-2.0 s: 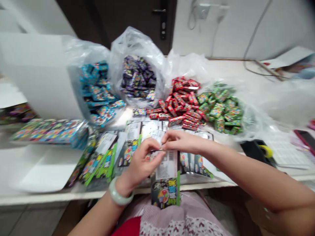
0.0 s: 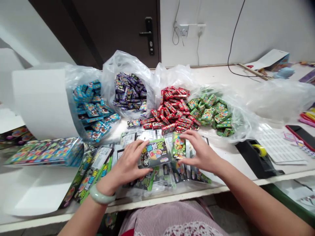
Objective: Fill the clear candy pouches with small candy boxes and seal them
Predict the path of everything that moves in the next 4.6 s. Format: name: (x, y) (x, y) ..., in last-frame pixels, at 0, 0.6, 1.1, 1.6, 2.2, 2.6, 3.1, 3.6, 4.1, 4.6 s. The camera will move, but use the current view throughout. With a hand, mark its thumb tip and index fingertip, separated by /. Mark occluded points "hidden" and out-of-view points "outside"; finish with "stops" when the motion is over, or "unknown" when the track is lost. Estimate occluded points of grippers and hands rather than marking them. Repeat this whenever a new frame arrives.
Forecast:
black and green printed candy pouch: (153, 153) (150, 160) (150, 161) (147, 155) (141, 153) (135, 153) (136, 157) (142, 161) (145, 162) (137, 158)
small green candy box: (179, 147) (175, 157) (172, 158) hidden hidden hidden hidden hidden hidden hidden
small red candy box: hidden hidden hidden hidden (183, 122) (178, 132) (171, 153) (163, 154) (163, 156) hidden
left hand: (148, 167)/(149, 142) (145, 176)/(148, 148) (148, 178)/(149, 149) (148, 169)/(146, 144) (141, 166)/(136, 141) (136, 167)/(130, 142) (137, 172)/(132, 146) (140, 177)/(139, 149) (142, 181)/(140, 151) (138, 177)/(130, 147)
right hand: (180, 159)/(179, 138) (181, 170)/(168, 150) (178, 168)/(165, 150) (164, 157)/(160, 142) (185, 123)/(184, 120) (182, 133)/(179, 125) (171, 155)/(170, 142) (174, 159)/(157, 147) (172, 163)/(153, 151) (152, 148)/(147, 143)

